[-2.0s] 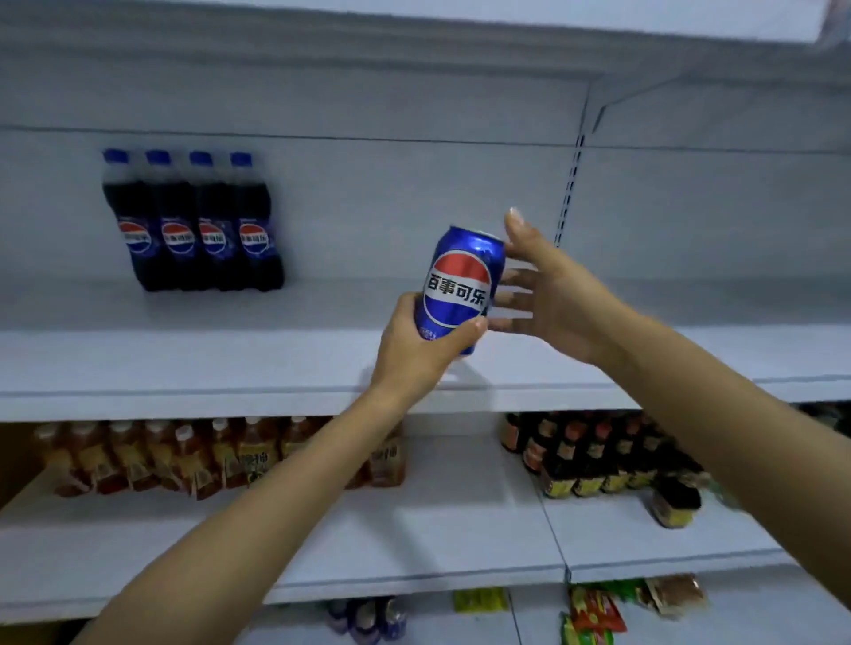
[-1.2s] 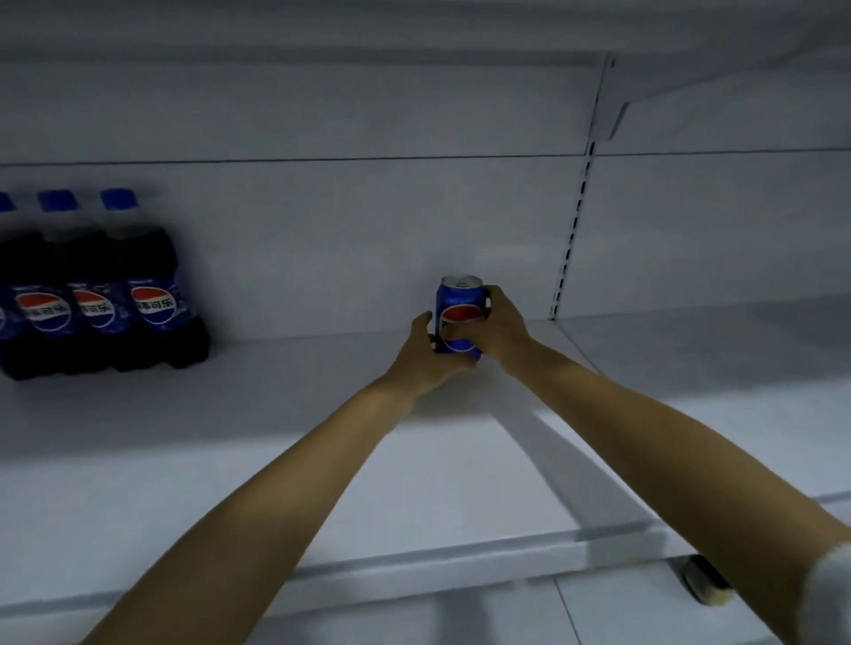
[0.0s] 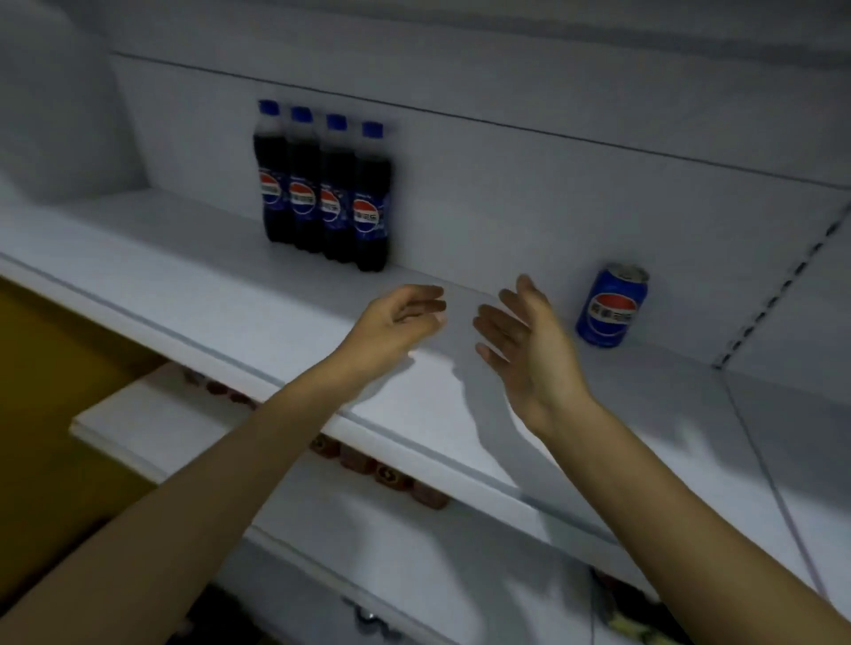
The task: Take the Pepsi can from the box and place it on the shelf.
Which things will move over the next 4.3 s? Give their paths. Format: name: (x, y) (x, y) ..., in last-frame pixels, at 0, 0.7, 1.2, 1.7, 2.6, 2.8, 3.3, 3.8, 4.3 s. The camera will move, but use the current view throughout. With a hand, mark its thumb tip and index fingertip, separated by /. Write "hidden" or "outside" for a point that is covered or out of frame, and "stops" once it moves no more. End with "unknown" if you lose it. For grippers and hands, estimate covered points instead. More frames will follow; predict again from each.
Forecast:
blue Pepsi can: outside outside outside outside (67, 611) outside outside outside outside
left hand: (440, 319)/(444, 292) outside outside outside (37, 633)/(45, 633) outside outside outside unknown
right hand: (513, 281)/(495, 290) outside (86, 587)/(91, 601) outside (46, 629)/(87, 589) outside/(39, 594) outside outside unknown

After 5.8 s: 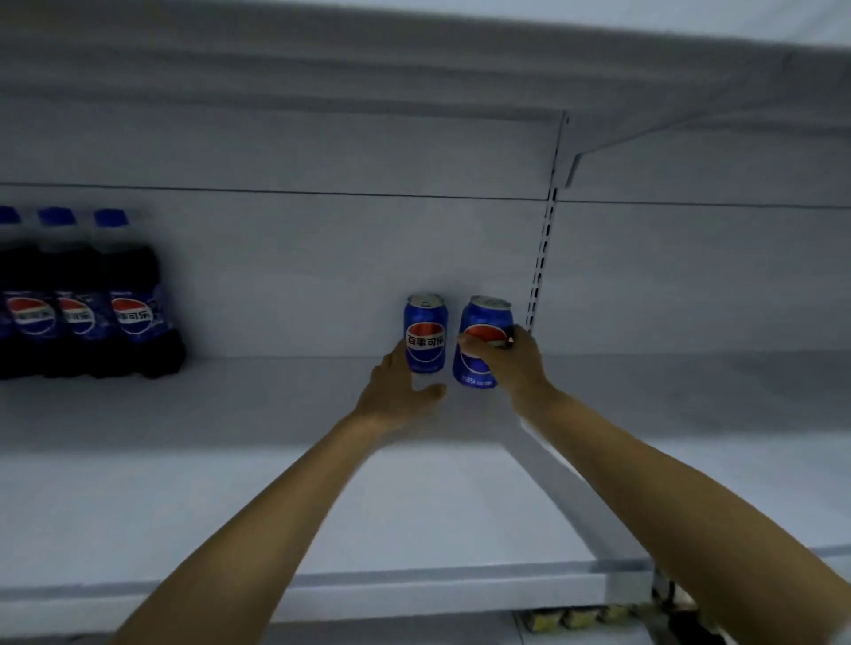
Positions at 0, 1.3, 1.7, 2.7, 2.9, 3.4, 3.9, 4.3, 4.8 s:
blue Pepsi can: (483, 342) (468, 327) stops
left hand: (451, 386)/(412, 336) (425, 373)/(377, 330) outside outside outside outside outside outside outside
right hand: (461, 342)/(477, 329) (426, 354)/(461, 319) outside outside outside outside outside outside outside

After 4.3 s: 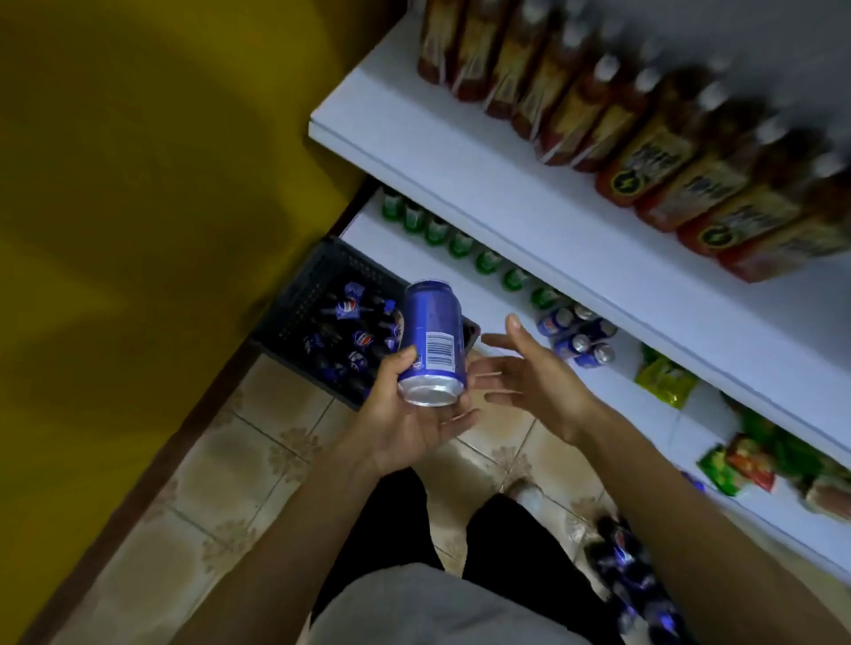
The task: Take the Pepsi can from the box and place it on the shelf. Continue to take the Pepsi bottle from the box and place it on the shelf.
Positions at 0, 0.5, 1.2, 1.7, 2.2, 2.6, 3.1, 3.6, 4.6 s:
blue Pepsi can: (431, 343) outside hidden outside outside outside outside outside hidden
left hand: (442, 357)/(475, 374) outside unknown
right hand: (506, 321)/(474, 341) outside unknown

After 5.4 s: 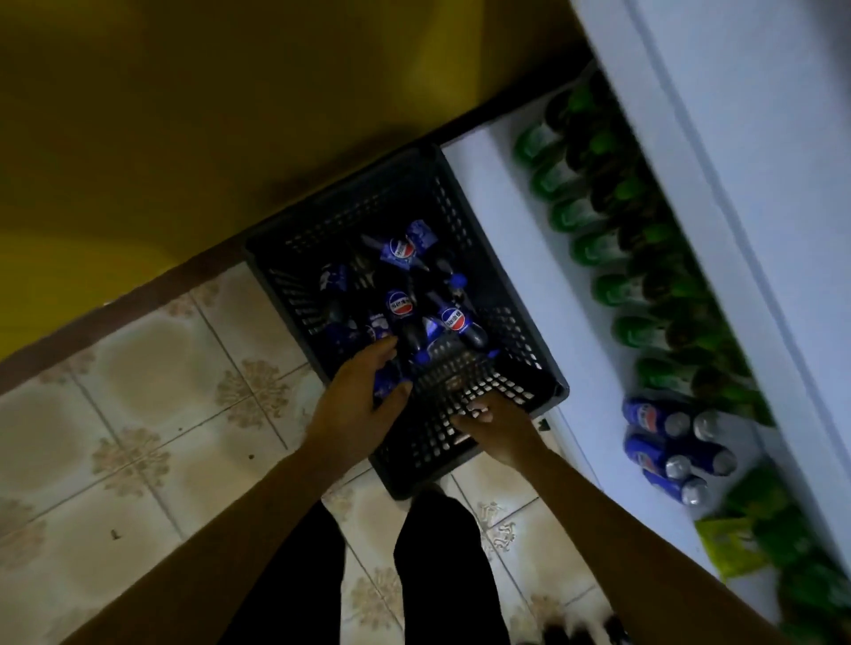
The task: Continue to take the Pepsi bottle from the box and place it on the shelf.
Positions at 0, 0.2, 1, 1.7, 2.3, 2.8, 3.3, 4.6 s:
Pepsi bottle with blue cap: (403, 311) (403, 311) (408, 338) hidden hidden hidden hidden hidden
left hand: (406, 384)/(392, 337) (404, 350)/(403, 324) (390, 372)/(385, 276) unknown
right hand: (451, 420)/(466, 409) (416, 359)/(428, 358) (389, 356)/(417, 377) unknown

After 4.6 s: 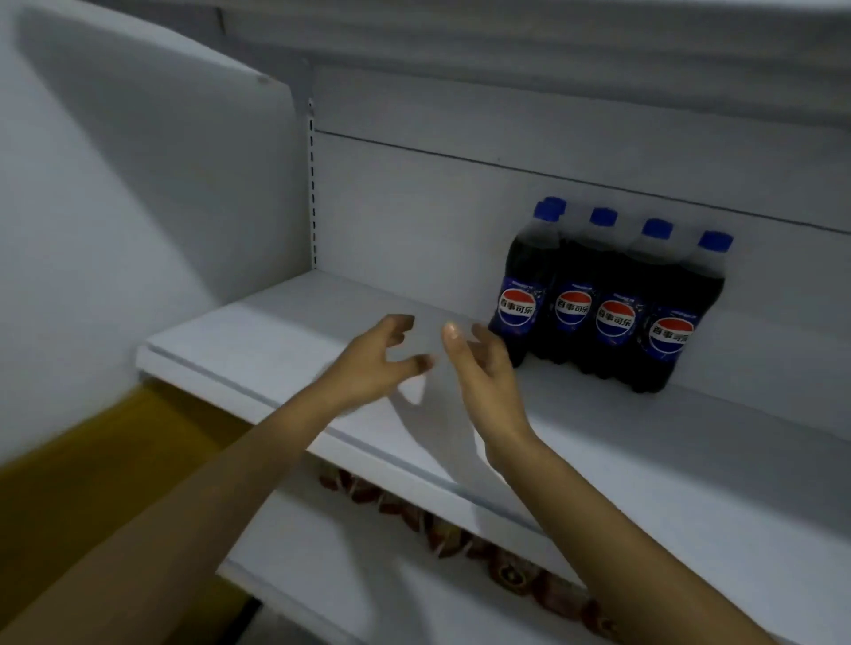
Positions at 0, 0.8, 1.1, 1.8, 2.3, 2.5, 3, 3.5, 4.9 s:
left hand: (438, 357)/(417, 315) outside outside outside outside outside outside outside outside
right hand: (446, 328)/(472, 313) outside outside outside outside outside (41, 635)/(135, 598) outside/(70, 604) outside/(428, 595)

